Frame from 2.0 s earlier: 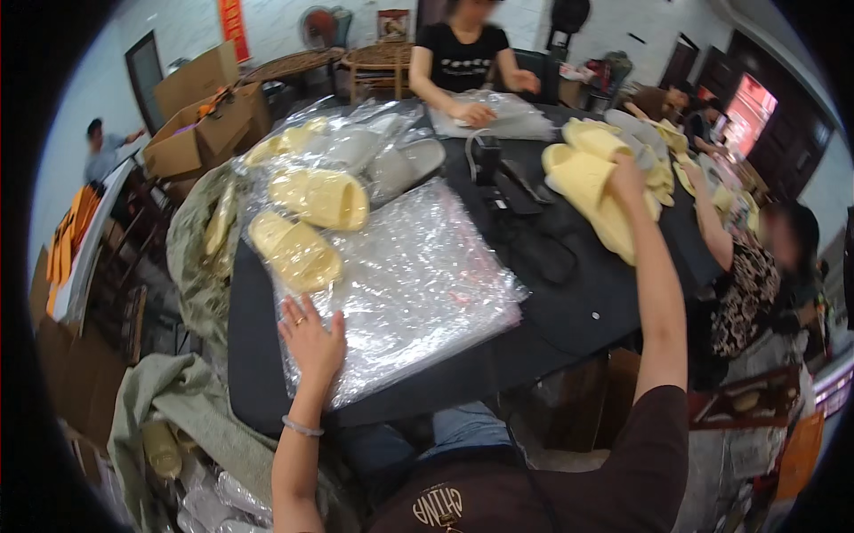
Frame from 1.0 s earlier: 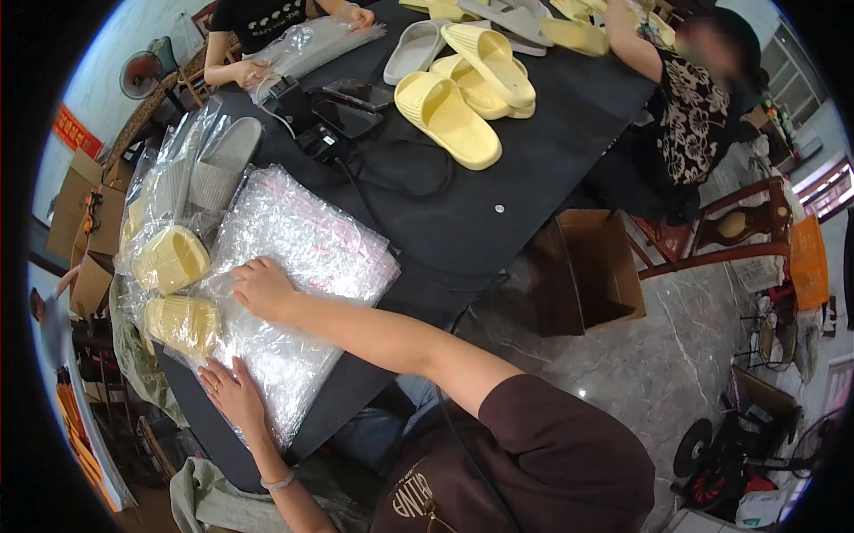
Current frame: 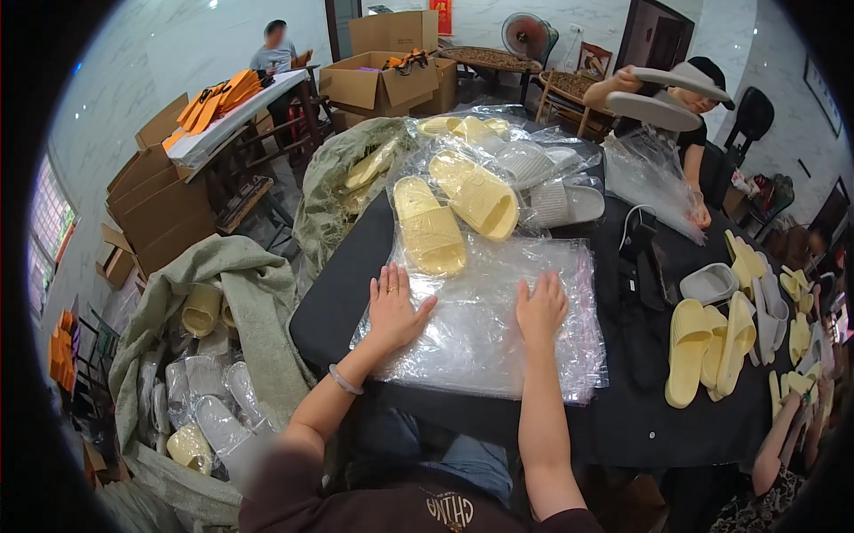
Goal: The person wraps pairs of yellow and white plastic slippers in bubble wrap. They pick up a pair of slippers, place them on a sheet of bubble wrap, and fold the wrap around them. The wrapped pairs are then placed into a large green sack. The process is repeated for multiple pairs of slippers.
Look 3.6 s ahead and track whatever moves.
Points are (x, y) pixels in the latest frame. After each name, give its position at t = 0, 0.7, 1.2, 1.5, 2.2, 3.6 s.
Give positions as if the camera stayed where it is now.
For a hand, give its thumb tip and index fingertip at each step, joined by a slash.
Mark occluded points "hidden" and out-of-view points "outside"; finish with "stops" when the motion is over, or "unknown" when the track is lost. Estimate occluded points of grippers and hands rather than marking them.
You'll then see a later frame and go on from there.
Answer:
pair of yellow slippers: (451, 209) (461, 210) (493, 88) (554, 181) (504, 292) (504, 292)
clear plastic bag: (451, 211) (460, 211) (494, 89) (550, 180) (504, 293) (507, 291)
left hand: (431, 299)/(401, 269) (484, 207)/(464, 185) (482, 80)/(480, 66) (492, 181)/(526, 180) (492, 305)/(508, 304) (485, 309)/(509, 307)
right hand: (523, 285)/(543, 276) (521, 280)/(553, 274) (518, 281)/(546, 275) (557, 264)/(557, 255) (661, 311)/(667, 307) (678, 313)/(692, 315)

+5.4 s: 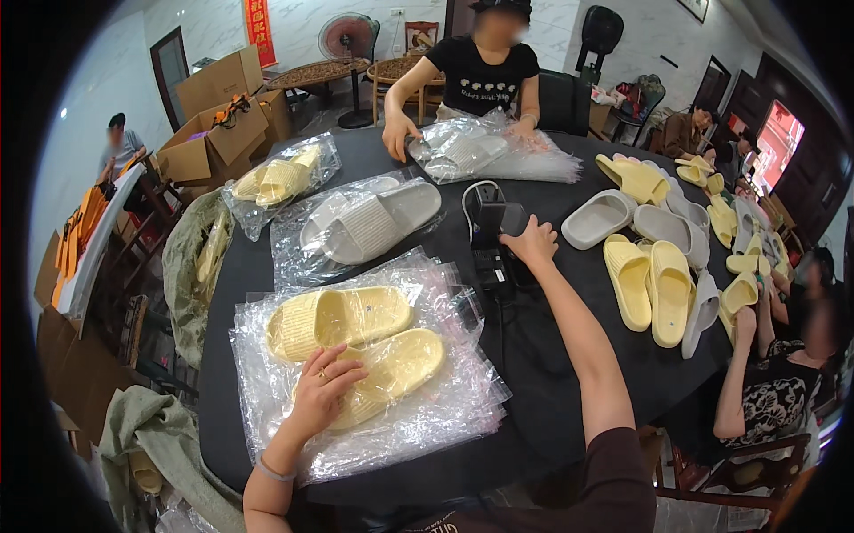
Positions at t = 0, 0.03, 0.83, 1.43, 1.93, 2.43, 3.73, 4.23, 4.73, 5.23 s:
clear plastic bag: (360, 346) (360, 346) (360, 346) (360, 346) (360, 346) (360, 346) (350, 359) (341, 362) (352, 357) (359, 362)
black smartphone: (503, 219) (503, 220) (521, 236) stops
left hand: (342, 384)/(363, 375) (342, 384)/(363, 375) (344, 381)/(365, 373) (345, 381)/(366, 371) (349, 381)/(367, 370) (264, 334)/(254, 320) (274, 369)/(267, 385) (264, 404)/(261, 359) (253, 375)/(236, 352) (295, 360)/(284, 335)
right hand: (504, 241)/(536, 220) (504, 241)/(536, 219) (539, 242)/(553, 234) (516, 279)/(558, 247) (518, 288)/(557, 255) (423, 290)/(448, 300) (439, 332)/(429, 325) (467, 344)/(449, 304) (448, 322)/(437, 326) (379, 366)/(368, 328)

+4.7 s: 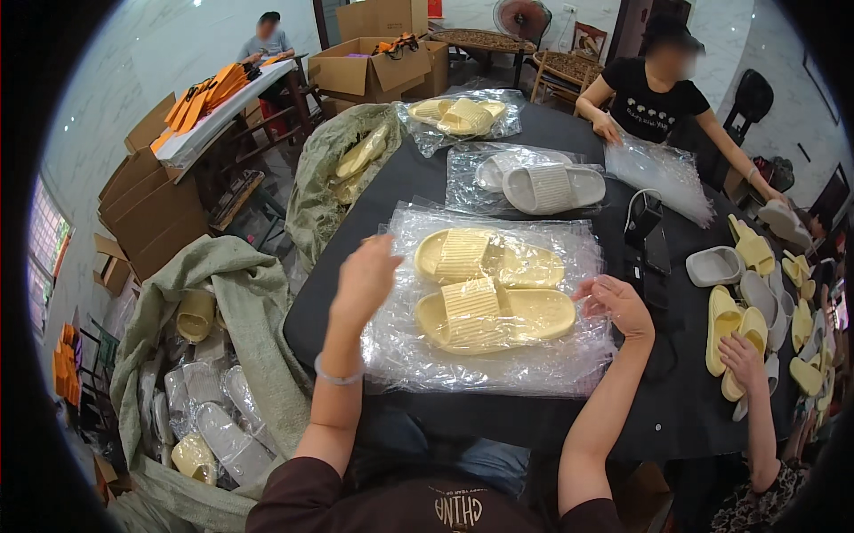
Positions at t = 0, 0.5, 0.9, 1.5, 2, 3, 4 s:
pair of yellow slippers: (492, 288) (499, 291) (501, 295) (729, 282) (423, 298) (564, 306) (547, 294)
clear plastic bag: (492, 288) (499, 294) (494, 296) (492, 297) (507, 293) (469, 303) (470, 292)
left hand: (395, 265)/(388, 238) (439, 269)/(434, 245) (434, 267)/(423, 240) (447, 273)/(422, 245) (434, 289)/(424, 260) (414, 305)/(383, 317) (405, 312)/(398, 276)
right hand: (598, 287)/(583, 288) (520, 303)/(522, 267) (498, 295)/(487, 271) (729, 268)/(739, 245) (442, 283)/(438, 271) (567, 284)/(580, 278) (550, 275)/(562, 270)

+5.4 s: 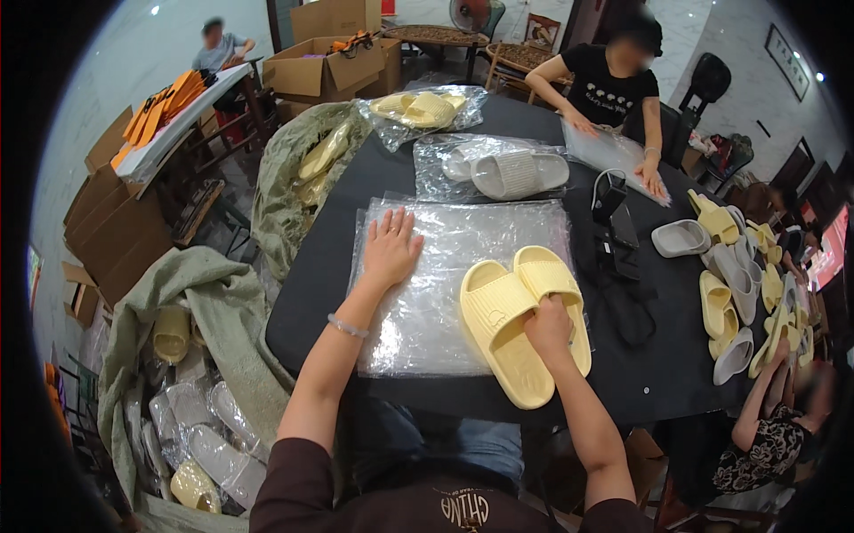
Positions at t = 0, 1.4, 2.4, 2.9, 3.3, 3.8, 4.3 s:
pair of yellow slippers: (526, 321) (496, 274) (441, 313) (509, 320) (633, 305) (691, 303) (691, 303)
left hand: (419, 236)/(408, 212) (401, 241)/(399, 222) (394, 236)/(392, 217) (397, 236)/(395, 218) (397, 240)/(394, 222) (402, 240)/(399, 222) (406, 241)/(403, 222)
right hand: (528, 308)/(537, 299) (499, 260)/(511, 252) (442, 303)/(449, 294) (527, 307)/(530, 297) (650, 289)/(647, 277) (737, 328)/(754, 335) (604, 265)/(598, 253)

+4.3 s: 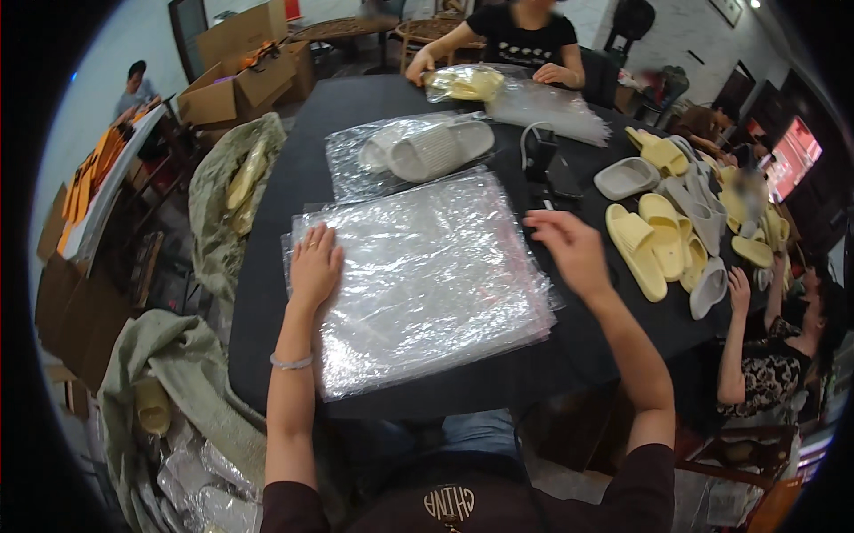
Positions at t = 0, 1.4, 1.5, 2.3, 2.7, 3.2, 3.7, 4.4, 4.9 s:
bagged pair of yellow slippers: (152, 405) (152, 405) (152, 405) (152, 393) (133, 421) (260, 127) (363, 126) stops
bagged pair of yellow slippers: (247, 175) (247, 175) (247, 175) (247, 175) (247, 175) (247, 175) (247, 175) (244, 166) (343, 55)
left hand: (336, 250)/(330, 231) (213, 297)/(199, 290) (188, 314)/(174, 307) (142, 403)/(149, 410) (91, 441)/(93, 438) (159, 174)/(174, 172) (233, 209)/(238, 216) (223, 176)/(223, 180) (306, 120)/(311, 108)
right hand: (545, 229)/(536, 217) (441, 234)/(453, 213) (445, 232)/(457, 213) (439, 234)/(452, 213) (445, 237)/(457, 217) (439, 238)/(452, 217) (448, 247)/(457, 222) stops

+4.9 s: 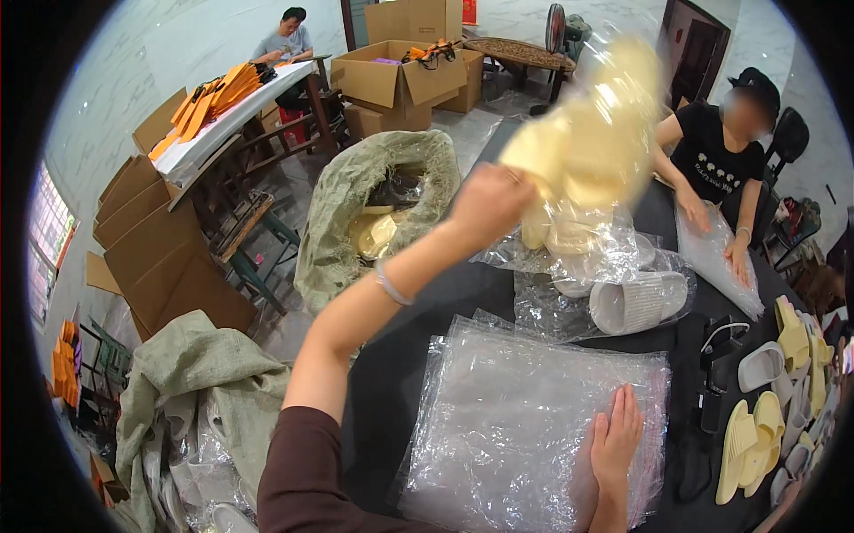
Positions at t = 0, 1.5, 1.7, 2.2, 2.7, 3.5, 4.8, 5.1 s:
bagged pair of yellow slippers: (587, 133) (604, 222) (604, 222) (604, 222) (604, 222) hidden hidden hidden
bagged pair of yellow slippers: (379, 235) (379, 235) (379, 235) (400, 237) (347, 213) (588, 230) (574, 251) (574, 251)
left hand: (513, 199)/(527, 188) (363, 272)/(363, 267) (412, 283)/(414, 287) (391, 257)/(388, 266) (312, 206)/(308, 212) (498, 236)/(500, 239) (360, 304)/(340, 309) (354, 311)/(342, 309)

